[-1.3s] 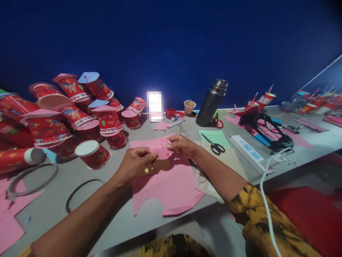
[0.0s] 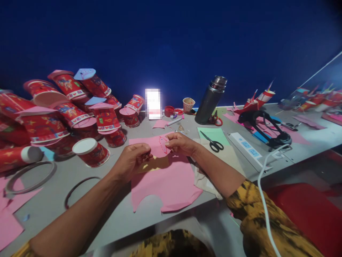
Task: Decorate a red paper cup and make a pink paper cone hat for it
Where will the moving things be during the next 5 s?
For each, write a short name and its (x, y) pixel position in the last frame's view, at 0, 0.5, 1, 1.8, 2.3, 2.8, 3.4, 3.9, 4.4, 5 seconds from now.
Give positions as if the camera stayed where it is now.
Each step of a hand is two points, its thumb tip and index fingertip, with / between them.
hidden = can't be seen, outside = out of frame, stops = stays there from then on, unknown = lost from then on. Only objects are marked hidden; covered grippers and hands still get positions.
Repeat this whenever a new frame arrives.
pink paper cone hat: (159, 146) (157, 146) (158, 148) (154, 144) (155, 148) (155, 149) (169, 132) (168, 132) (170, 130) (170, 128)
red paper cup with white base: (91, 152) (91, 152) (91, 152) (91, 152) (91, 152) (91, 152) (91, 152) (90, 154) (85, 152) (140, 143)
left hand: (154, 148)/(146, 156) (154, 145)/(156, 148) (158, 149)/(157, 151) (152, 144)/(148, 151) (155, 146)/(151, 155) (155, 147)/(151, 157) (125, 150)/(123, 142) (105, 157)/(84, 148) (70, 145)/(80, 144) (148, 145)/(140, 136)
right hand: (164, 146)/(167, 147) (163, 147)/(168, 147) (162, 142)/(167, 145) (155, 160)/(157, 124) (155, 163)/(152, 130) (156, 159)/(152, 137) (169, 127)/(161, 132) (169, 129)/(161, 135) (172, 127)/(163, 131) (167, 131)/(163, 128)

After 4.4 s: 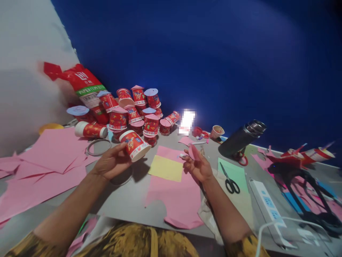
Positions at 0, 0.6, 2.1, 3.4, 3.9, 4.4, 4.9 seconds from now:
pink paper cone hat: (195, 153) (196, 151) hidden (187, 162) stops
red paper cup with white base: (135, 146) (168, 153) (171, 154) (173, 159) (173, 159) (172, 155) (172, 155)
white glue tube: (183, 155) (183, 155) (186, 157) (189, 148) (190, 149) (190, 151) (187, 158)
left hand: (133, 141)/(134, 139) (175, 160)/(171, 148) (173, 161)/(174, 149) (173, 164)/(178, 153) (172, 164)/(179, 153) (171, 162)/(176, 150) (172, 161)/(176, 149)
right hand: (197, 150)/(188, 149) (192, 152)/(188, 146) (181, 159)/(182, 155) (187, 145)/(187, 148) (187, 147)/(188, 150) (188, 151)/(188, 152) (181, 158)/(182, 158)

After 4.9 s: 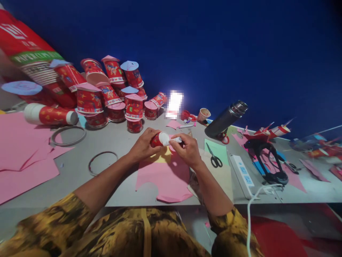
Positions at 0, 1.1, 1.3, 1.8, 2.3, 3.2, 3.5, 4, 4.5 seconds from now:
pink paper cone hat: (176, 143) (176, 143) (176, 143) (176, 143) (176, 143) (170, 133) (160, 133) stops
white glue tube: (176, 141) (178, 144) (175, 145) (176, 130) (183, 130) hidden hidden hidden hidden
left hand: (160, 145)/(164, 133) (162, 147)/(164, 135) (162, 147)/(164, 135) (161, 148)/(167, 137) (162, 143)/(161, 131) (162, 147)/(160, 131) (158, 143)/(157, 125) (162, 143)/(160, 129) (162, 142)/(161, 131)
right hand: (170, 141)/(170, 141) (175, 146)/(174, 143) (172, 148)/(171, 144) (174, 128)/(174, 130) (183, 131)/(182, 130) (176, 130)/(177, 136) (163, 129)/(165, 127) stops

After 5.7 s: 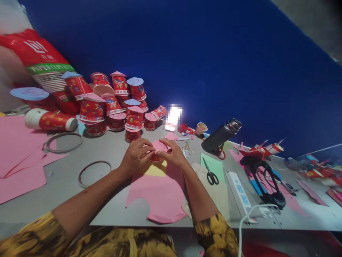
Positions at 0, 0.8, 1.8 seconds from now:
right hand: (155, 153)/(156, 142) (163, 146)/(167, 153) (163, 146)/(167, 153)

